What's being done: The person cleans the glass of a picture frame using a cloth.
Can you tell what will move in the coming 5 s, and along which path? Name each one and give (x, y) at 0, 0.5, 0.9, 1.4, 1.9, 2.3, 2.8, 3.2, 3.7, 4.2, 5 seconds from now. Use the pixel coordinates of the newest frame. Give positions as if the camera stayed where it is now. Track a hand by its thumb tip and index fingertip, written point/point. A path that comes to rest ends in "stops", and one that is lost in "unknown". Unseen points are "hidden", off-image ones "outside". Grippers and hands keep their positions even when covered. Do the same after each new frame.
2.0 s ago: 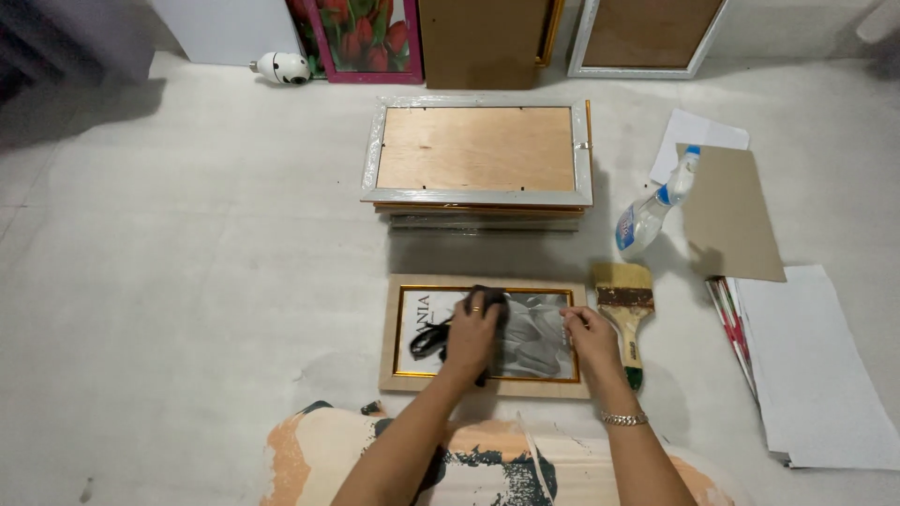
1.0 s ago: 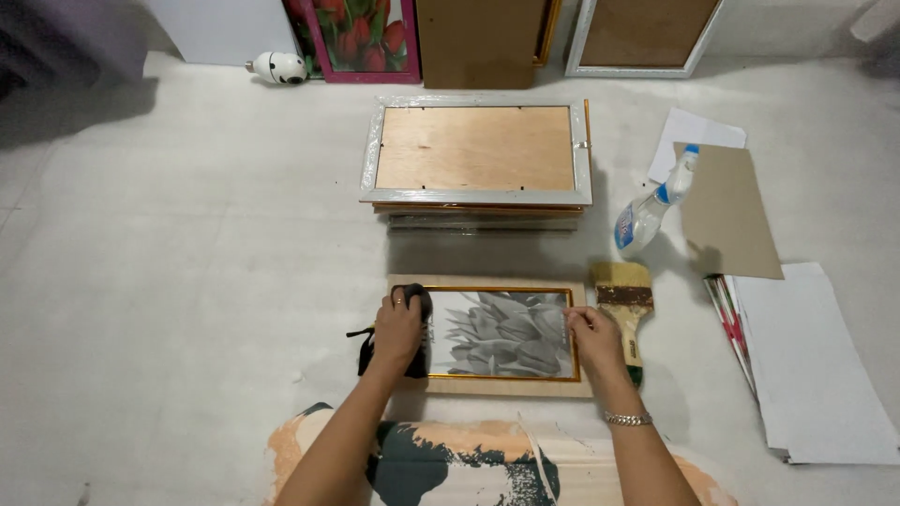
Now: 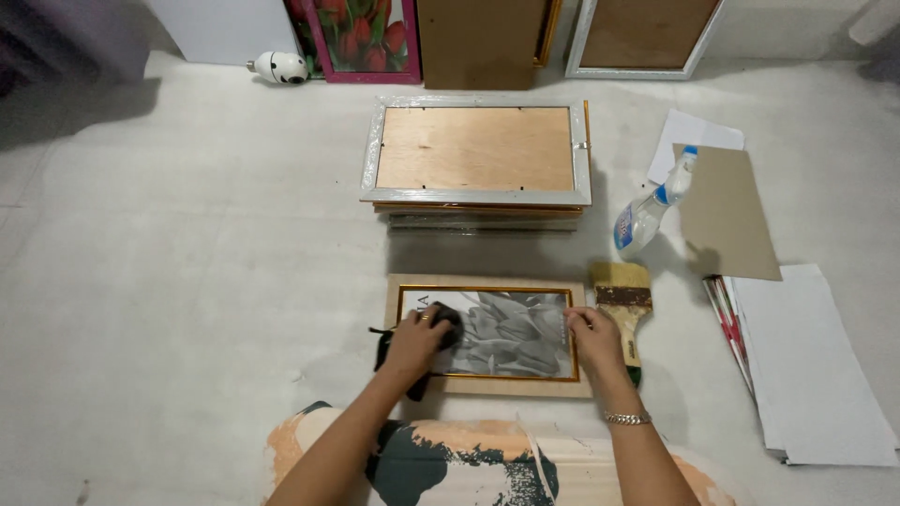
black cleaning cloth: (425, 343) (432, 356) (531, 355) (412, 360) (426, 362) (535, 359) (463, 357) (384, 344) (387, 343) (402, 314) (408, 328)
left hand: (436, 343)/(446, 327) (452, 363)/(460, 343) (563, 360)/(573, 343) (418, 371)/(432, 364) (439, 373)/(458, 362) (563, 374)/(576, 363) (481, 361)/(498, 350) (396, 346)/(410, 326) (401, 339)/(412, 323) (420, 308)/(414, 280) (420, 313)/(425, 293)

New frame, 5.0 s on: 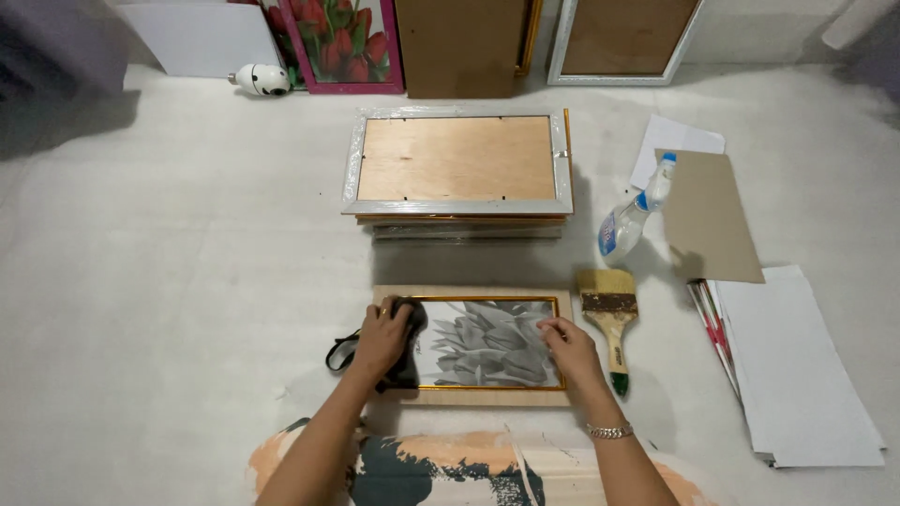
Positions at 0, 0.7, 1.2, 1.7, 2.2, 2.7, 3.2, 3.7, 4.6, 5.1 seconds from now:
black cleaning cloth: (394, 340) (464, 330) (509, 374) (517, 367) (527, 340) (394, 345) (511, 351) (419, 360) (491, 384) (369, 383)
left hand: (405, 324)/(410, 304) (486, 322)/(492, 304) (538, 379)/(551, 366) (540, 368)/(550, 346) (548, 324)/(553, 306) (408, 333)/(404, 311) (530, 335)/(528, 317) (432, 369)/(444, 339) (521, 394)/(532, 381) (383, 386)/(396, 375)
right hand: (546, 330)/(538, 327) (547, 329)/(540, 326) (554, 322)/(546, 321) (562, 320)/(554, 315) (561, 317)/(553, 317) (560, 322)/(552, 322) stops

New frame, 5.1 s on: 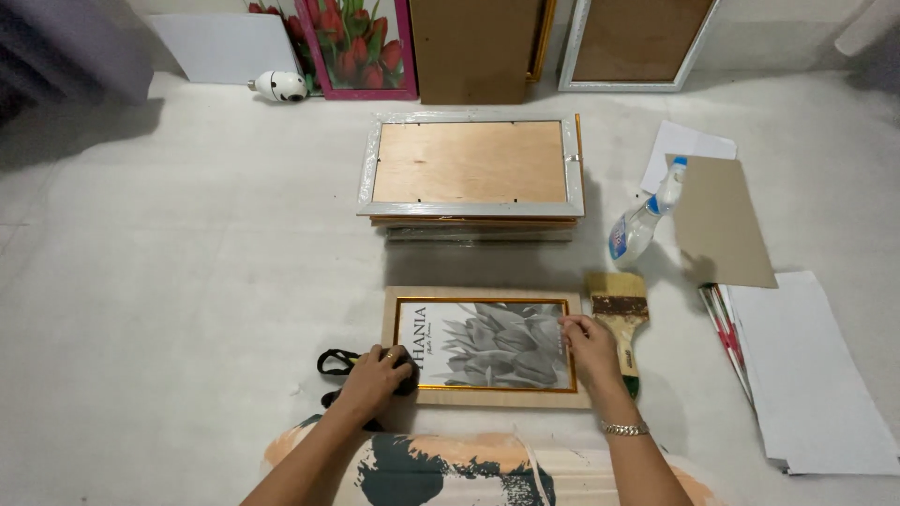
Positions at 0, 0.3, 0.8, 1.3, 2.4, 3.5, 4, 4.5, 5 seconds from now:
black cleaning cloth: (380, 378) (463, 377) (487, 373) (435, 355) (454, 346) (410, 334) (488, 342) (502, 355) (475, 367)
left hand: (393, 382)/(406, 371) (485, 387)/(498, 372) (513, 382)/(523, 368) (455, 356)/(462, 333) (469, 339)/(463, 313) (411, 315)/(395, 297) (498, 324)/(482, 305) (522, 357)/(528, 334) (500, 370)/(495, 336)

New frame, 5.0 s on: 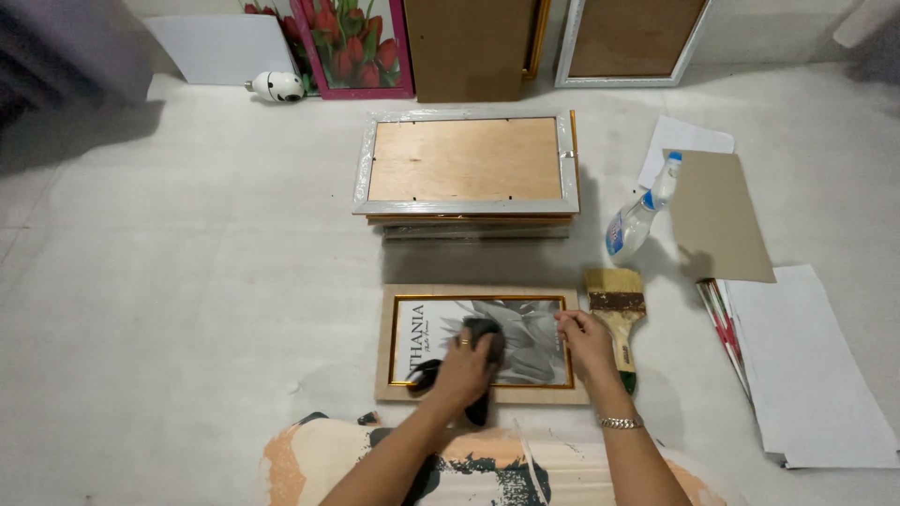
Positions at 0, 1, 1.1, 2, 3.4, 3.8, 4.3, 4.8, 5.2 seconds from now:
black cleaning cloth: (470, 363) (416, 366) (452, 366) (506, 372) (419, 373) (407, 337) (397, 384) (404, 321) (395, 382)
left hand: (495, 365)/(489, 332) (429, 379)/(444, 364) (464, 381)/(481, 367) (523, 388)/(534, 368) (437, 384)/(447, 363) (414, 335)/(421, 314) (409, 398)/(416, 372) (412, 311)/(415, 293) (410, 391)/(413, 366)
right hand: (562, 319)/(556, 317) (560, 318)/(553, 314) (560, 318)/(552, 317) (558, 319)/(551, 318) (553, 325)/(546, 326) (552, 328)/(545, 327) stops

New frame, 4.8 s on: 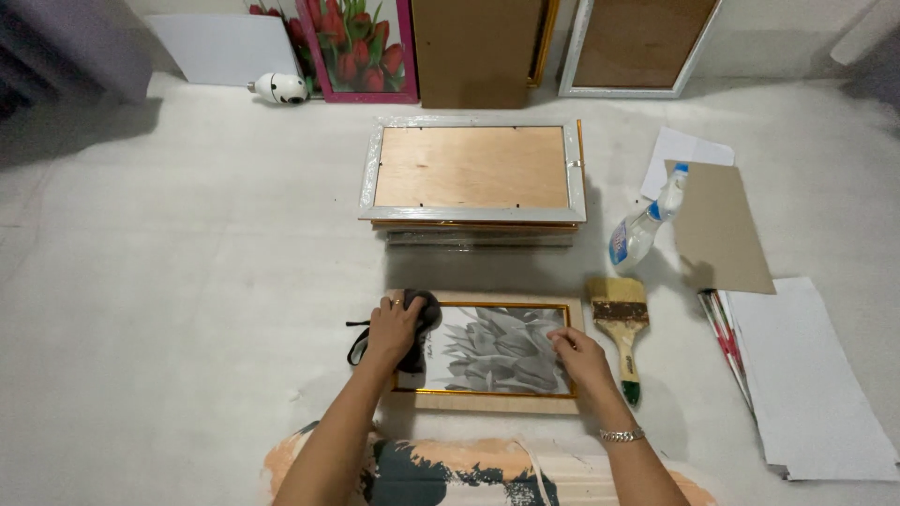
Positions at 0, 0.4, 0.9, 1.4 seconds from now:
black cleaning cloth: (408, 329) (398, 391) (428, 339) (460, 334)
left hand: (415, 318)/(418, 300) (412, 400)/(416, 374) (441, 336)/(447, 313) (485, 330)/(485, 306)

